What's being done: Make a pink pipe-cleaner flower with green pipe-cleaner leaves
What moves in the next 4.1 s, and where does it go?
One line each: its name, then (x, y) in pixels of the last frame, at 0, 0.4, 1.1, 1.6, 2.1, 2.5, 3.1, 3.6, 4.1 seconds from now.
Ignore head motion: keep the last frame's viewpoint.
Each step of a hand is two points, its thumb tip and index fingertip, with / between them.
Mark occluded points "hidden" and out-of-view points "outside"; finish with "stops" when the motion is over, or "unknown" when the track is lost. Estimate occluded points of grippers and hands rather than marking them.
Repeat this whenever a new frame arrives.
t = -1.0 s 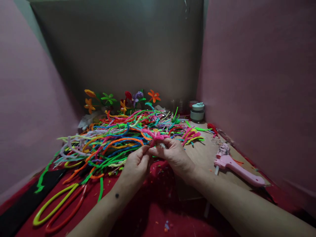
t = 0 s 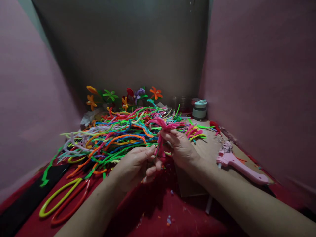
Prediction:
pink pipe-cleaner flower: (162, 130) (165, 127) (168, 126) (169, 125) (169, 124) (169, 125) (167, 124) (161, 131) (161, 131)
left hand: (157, 149)/(158, 159) (159, 149)/(162, 154) (162, 147)/(163, 151) (162, 147)/(161, 154) (164, 160)/(169, 159) (170, 164)/(170, 161) (160, 149)/(163, 154) (161, 144)/(159, 156) (157, 144)/(158, 149)
right hand: (161, 134)/(162, 135) (164, 132)/(164, 133) (165, 131)/(169, 134) (166, 129)/(169, 131) (168, 127)/(171, 131) (167, 129)/(171, 132) (167, 129)/(168, 128) (160, 137)/(157, 141) (159, 140)/(158, 146)

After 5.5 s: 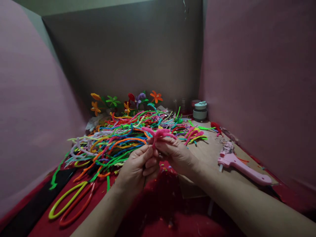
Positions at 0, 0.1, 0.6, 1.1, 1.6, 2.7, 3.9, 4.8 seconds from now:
pink pipe-cleaner flower: (158, 136) (158, 135) (161, 137) (159, 135) (161, 135) (158, 135) (157, 135) (152, 132)
right hand: (156, 144)/(155, 146) (156, 145)/(157, 149) (157, 145)/(156, 145) (157, 145)/(153, 144) (159, 145)/(156, 144) (157, 145)/(154, 147) (156, 147)/(154, 147) (150, 142)/(146, 143)

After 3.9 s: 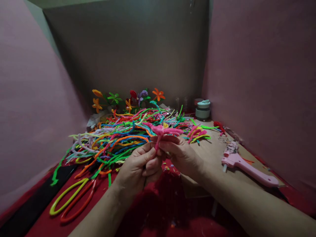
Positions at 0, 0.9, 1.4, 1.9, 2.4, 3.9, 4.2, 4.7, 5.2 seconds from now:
left hand: (157, 149)/(160, 153) (154, 143)/(154, 151) (154, 147)/(157, 154) (159, 151)/(158, 142) (158, 149)/(161, 152) (159, 146)/(160, 156) (158, 153)/(161, 155) (159, 145)/(159, 154) (156, 150)/(160, 158)
right hand: (160, 145)/(158, 145) (154, 139)/(149, 141) (156, 143)/(157, 150) (160, 141)/(157, 141) (159, 143)/(155, 142) (159, 142)/(159, 143) (158, 143)/(157, 142) (158, 143)/(156, 143) (158, 147)/(159, 148)

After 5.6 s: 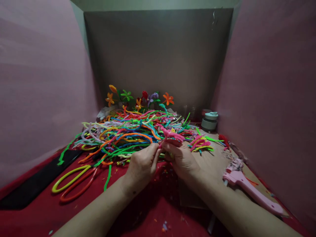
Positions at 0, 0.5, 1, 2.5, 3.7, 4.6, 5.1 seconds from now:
pink pipe-cleaner flower: (170, 137) (166, 132) (169, 133) (167, 135) (166, 133) (168, 136) (169, 136)
left hand: (160, 152)/(162, 155) (162, 145)/(157, 155) (160, 147)/(161, 153) (160, 145)/(161, 152) (162, 146)/(163, 152) stops

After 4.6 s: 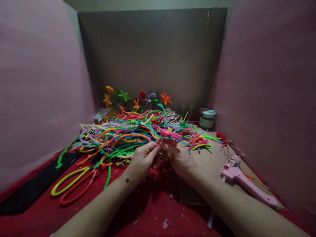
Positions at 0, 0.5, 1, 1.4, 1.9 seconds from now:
left hand: (162, 147)/(159, 157) (162, 146)/(158, 157) (164, 149)/(162, 158) (161, 153)/(162, 160) (157, 145)/(159, 152)

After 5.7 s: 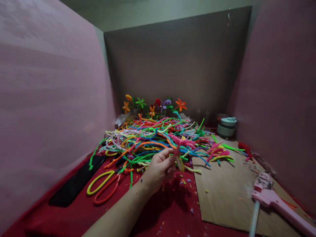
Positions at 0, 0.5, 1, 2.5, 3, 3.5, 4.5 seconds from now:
pink pipe-cleaner flower: (181, 144) (182, 146) (183, 143) (187, 147) stops
left hand: (176, 155)/(178, 155) (179, 157)/(181, 156) (178, 156)/(180, 157) (180, 160)/(183, 161) (182, 160)/(182, 169) stops

